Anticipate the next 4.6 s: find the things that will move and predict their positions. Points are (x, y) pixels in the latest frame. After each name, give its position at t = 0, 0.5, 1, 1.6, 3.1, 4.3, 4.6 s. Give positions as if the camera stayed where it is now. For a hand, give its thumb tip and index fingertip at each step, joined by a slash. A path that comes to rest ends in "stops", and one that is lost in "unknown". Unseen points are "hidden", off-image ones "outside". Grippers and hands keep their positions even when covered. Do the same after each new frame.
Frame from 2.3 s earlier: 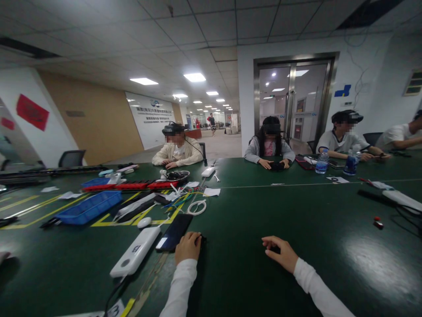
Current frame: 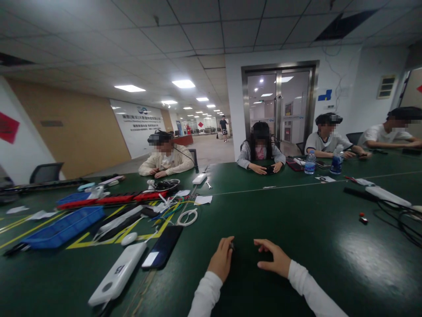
bunch of small black clips with metal parts: (231, 247) (170, 253) (175, 255) (175, 257) (178, 259) (258, 255) (258, 255)
left hand: (230, 250)/(234, 237) (169, 253)/(167, 246) (174, 254)/(172, 246) (175, 257)/(173, 250) (179, 257)/(179, 252) (254, 258)/(257, 246) (254, 257)/(256, 245)
right hand: (260, 265)/(255, 241) (261, 267)/(256, 246) (262, 267)/(256, 249) (261, 267)/(255, 251) (261, 267)/(255, 254) (260, 270)/(254, 240) (261, 272)/(254, 240)

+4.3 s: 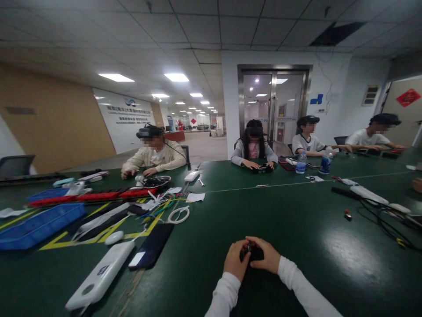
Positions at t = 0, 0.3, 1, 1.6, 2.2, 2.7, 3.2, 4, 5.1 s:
bunch of small black clips with metal parts: (251, 253) (251, 252) (250, 252) (250, 251) (252, 254) (256, 254) (192, 244) (179, 249) (176, 251)
left hand: (247, 255)/(250, 243) (247, 255)/(249, 242) (246, 253)/(248, 241) (245, 251)/(246, 239) (211, 234)/(205, 229) (249, 258)/(255, 246) (190, 245)/(190, 235) (174, 249)/(169, 241) (171, 248)/(168, 240)

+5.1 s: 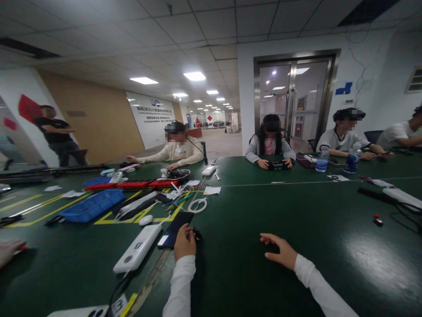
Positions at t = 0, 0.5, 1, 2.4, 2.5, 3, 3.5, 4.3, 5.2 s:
bunch of small black clips with metal parts: (195, 234) (195, 235) (196, 235) (194, 234) (194, 234) (194, 234) (195, 234) (198, 234) (261, 242)
left hand: (191, 232)/(188, 225) (188, 232)/(184, 227) (189, 232)/(184, 226) (190, 231)/(187, 225) (190, 231)/(187, 225) (191, 231)/(187, 225) (193, 231)/(189, 225) (196, 232)/(195, 227) (254, 244)/(257, 234)

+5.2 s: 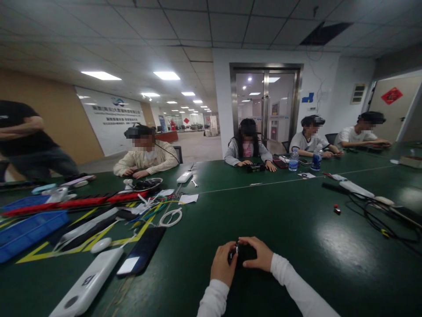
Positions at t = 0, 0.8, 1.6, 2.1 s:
bunch of small black clips with metal parts: (241, 252) (241, 253) (237, 254) (216, 244)
left hand: (234, 256)/(236, 244) (235, 254)/(238, 244) (227, 249)/(225, 239) (215, 247)/(217, 235)

